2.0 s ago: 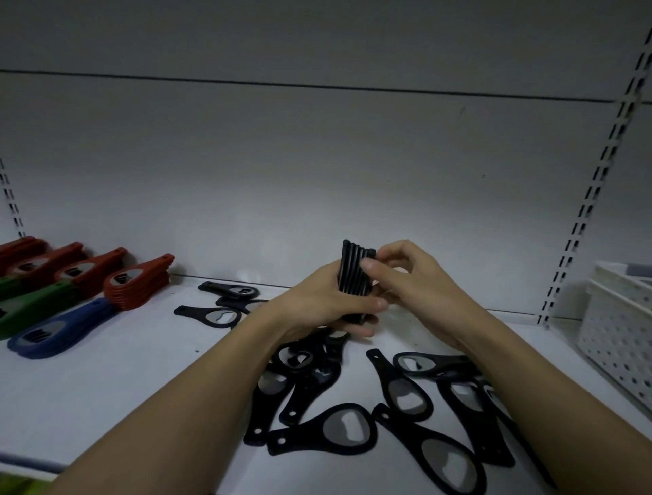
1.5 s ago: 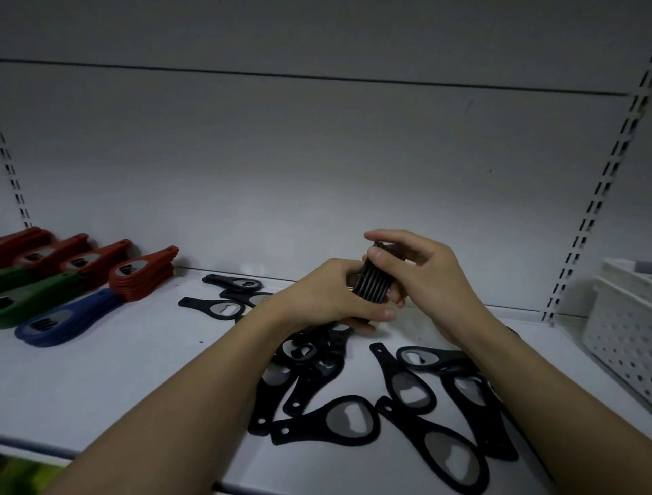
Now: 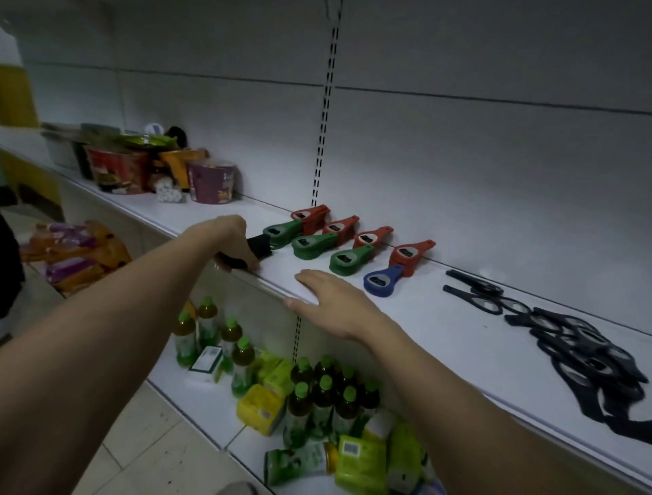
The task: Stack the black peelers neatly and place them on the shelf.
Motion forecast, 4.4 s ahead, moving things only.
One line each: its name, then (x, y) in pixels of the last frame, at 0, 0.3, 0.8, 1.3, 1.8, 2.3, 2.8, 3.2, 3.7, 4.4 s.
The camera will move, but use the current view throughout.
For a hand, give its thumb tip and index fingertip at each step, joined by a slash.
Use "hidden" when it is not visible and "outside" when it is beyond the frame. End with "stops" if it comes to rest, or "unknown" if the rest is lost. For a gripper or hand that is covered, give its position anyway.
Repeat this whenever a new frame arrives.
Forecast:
stack of black peelers: hidden hidden hidden hidden hidden hidden hidden (521, 274) (529, 285) (568, 295)
black peeler: hidden hidden hidden hidden hidden hidden hidden (582, 332) (591, 339) (606, 295)
left hand: (260, 269)/(238, 253) (260, 262)/(241, 248) (246, 259)/(228, 246) (282, 240)/(246, 224) (502, 295)/(487, 281) (525, 287)/(529, 284) (483, 283)/(473, 276) (529, 246)/(533, 256) (538, 282)/(552, 274) (591, 282)/(601, 287)
right hand: (286, 297)/(297, 270) (286, 294)/(296, 271) (286, 295)/(296, 270) (288, 292)/(295, 269) (596, 336)/(588, 321) outside (613, 305)/(599, 308) (602, 314)/(582, 305) (605, 333)/(601, 326) (616, 305)/(607, 315)

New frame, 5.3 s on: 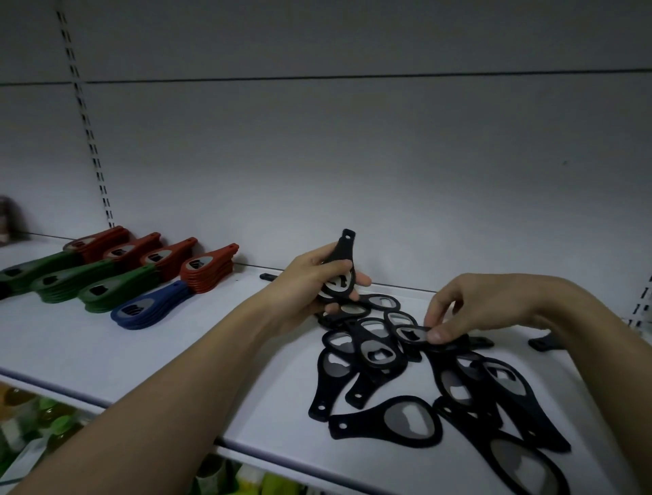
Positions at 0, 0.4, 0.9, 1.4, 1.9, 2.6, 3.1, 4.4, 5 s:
stack of black peelers: (339, 269) (347, 279) (346, 273) (335, 267) (334, 268) (338, 270) (347, 270) (334, 263) (311, 263)
black peeler: (423, 336) (406, 276) hidden hidden hidden hidden hidden hidden hidden
black peeler: hidden (404, 332) (404, 332) (395, 326) (394, 330) (383, 298) (370, 270) hidden hidden
left hand: (350, 263)/(362, 252) (362, 280)/(371, 272) (357, 273)/(365, 256) (341, 268)/(349, 246) (338, 259)/(351, 255) (343, 263)/(357, 256) (358, 275)/(360, 253) (347, 245)/(347, 243) (336, 266)/(330, 258)
right hand: (423, 342)/(425, 338) (413, 270)/(409, 271) (396, 265)/(402, 260) (382, 333)/(404, 319) (416, 262)/(404, 273) (409, 303)/(406, 298) (395, 260)/(391, 249) (370, 255)/(368, 251) (339, 333)/(355, 314)

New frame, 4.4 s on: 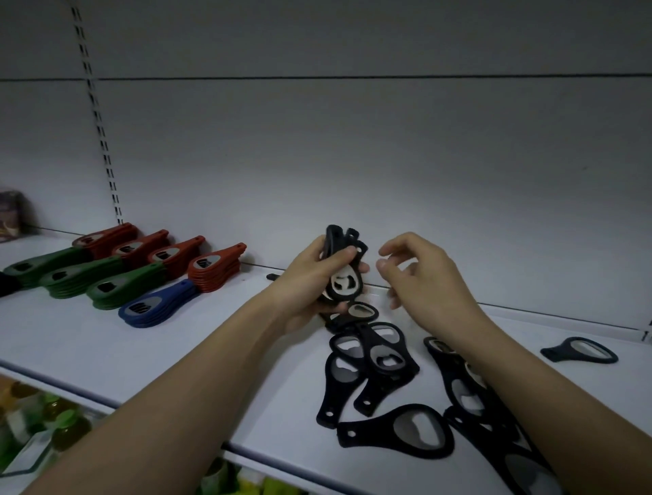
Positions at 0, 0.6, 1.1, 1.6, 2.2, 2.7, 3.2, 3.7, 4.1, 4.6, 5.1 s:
stack of black peelers: (343, 265) (320, 264) (333, 271) (334, 267) (309, 256) (340, 268) (354, 269) (376, 270) (310, 268) outside (2, 306)
black peeler: (384, 355) (386, 358) (392, 298) (338, 269) hidden hidden hidden hidden hidden hidden hidden
black peeler: (352, 315) (352, 315) (352, 315) (352, 315) (351, 318) (380, 263) (366, 285) hidden hidden hidden hidden
left hand: (357, 247)/(357, 245) (345, 269)/(338, 260) (357, 249)/(354, 261) (340, 243)/(358, 265) (307, 225)/(332, 247) (367, 253)/(369, 266) (374, 287)/(376, 268) (397, 308)/(399, 297) (322, 288)/(333, 274) outside outside
right hand: (380, 259)/(378, 254) (347, 338)/(364, 318) (383, 279)/(380, 276) (382, 279)/(373, 273) (353, 322)/(358, 321) (374, 259)/(381, 263) (388, 236)/(391, 236) (380, 250)/(371, 224) (311, 235)/(290, 212) (31, 369)/(52, 353) (34, 377)/(56, 351)

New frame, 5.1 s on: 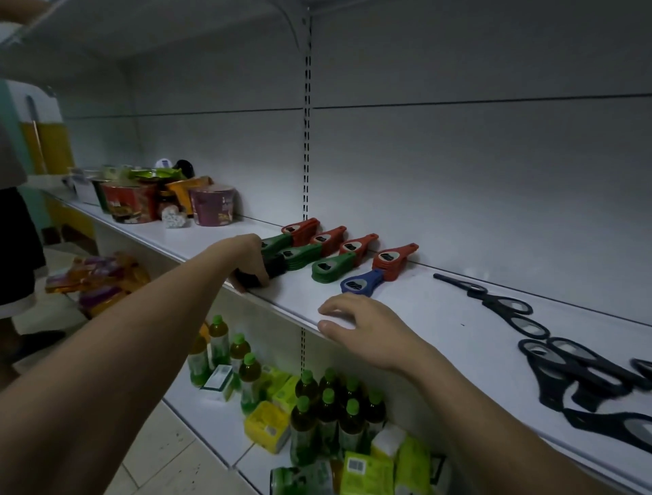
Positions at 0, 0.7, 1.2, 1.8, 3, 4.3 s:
stack of black peelers: hidden hidden hidden (488, 284) (520, 274) (545, 294)
black peeler: hidden hidden (586, 358) (586, 358) (586, 358) (570, 291)
left hand: (264, 289)/(257, 270) (350, 230)/(339, 212) (466, 277)/(467, 267) (494, 287)/(490, 276) (539, 270)/(540, 263) (566, 298)/(577, 291)
right hand: (320, 320)/(318, 306) (397, 317)/(386, 301) outside (519, 303)/(521, 312) (566, 291)/(573, 302) (577, 285)/(609, 277)

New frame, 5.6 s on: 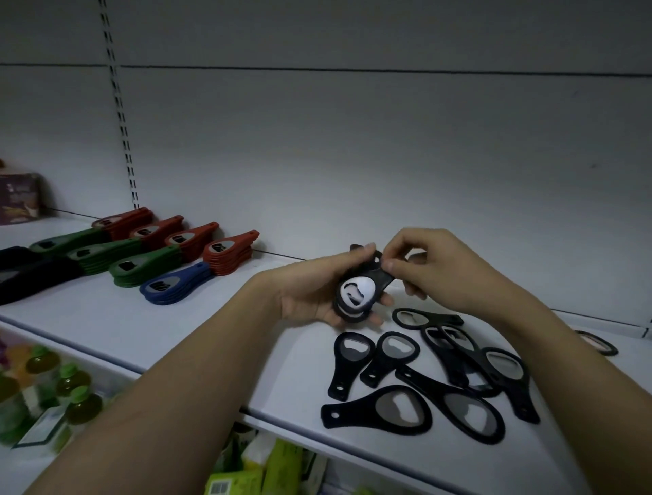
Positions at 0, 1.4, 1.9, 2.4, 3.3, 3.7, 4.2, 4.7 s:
stack of black peelers: (359, 289) (336, 266) (335, 258) (342, 262) (361, 274) (353, 262) (354, 264) (354, 258)
black peeler: (424, 319) (424, 319) (424, 319) (413, 315) (385, 275) hidden hidden hidden
black peeler: (469, 349) (469, 349) (469, 349) (469, 349) (469, 349) (470, 348) (466, 333) (384, 272)
left hand: (379, 253)/(391, 282) (358, 245)/(360, 267) (357, 248)/(359, 249) (365, 263)/(368, 265) (379, 279)/(387, 281) (371, 264)/(379, 262) (375, 264)/(379, 264) (379, 276)/(387, 267)
right hand: (383, 259)/(384, 267) (363, 259)/(364, 268) (410, 266)/(408, 273) (403, 322)/(408, 313) (403, 259)/(407, 253) (444, 320)/(452, 319) (446, 312)/(449, 309) (386, 259)/(387, 239)

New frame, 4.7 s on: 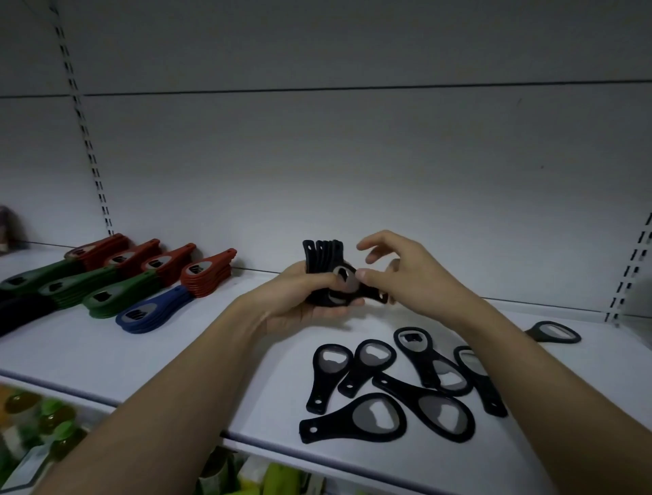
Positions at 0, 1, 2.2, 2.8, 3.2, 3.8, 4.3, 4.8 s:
stack of black peelers: (325, 272) (343, 279) (34, 317) (33, 332) (34, 337) (34, 337) hidden hidden
black peeler: (359, 419) (359, 419) (359, 419) (359, 419) (359, 419) (449, 392) (372, 365) (372, 365)
black peeler: (417, 351) (417, 351) (417, 351) (417, 351) (417, 351) (416, 340) (422, 316) (415, 280)
black peeler: (552, 333) (552, 333) (552, 333) (552, 333) (552, 333) (521, 338) (461, 324) (464, 328)
left hand: (352, 287)/(360, 276) (360, 299)/(373, 284) (83, 337)/(76, 313) (77, 332)/(35, 330) (121, 295)/(71, 286) (459, 400)/(427, 333) (422, 323)/(411, 305) (414, 283)/(418, 274)
right hand: (357, 269)/(357, 249) (358, 250)/(357, 241) (167, 343)/(196, 321) (195, 322)/(200, 326) (217, 304)/(211, 286) (500, 335)/(504, 351) (457, 290)/(446, 289) (464, 338)/(438, 327)

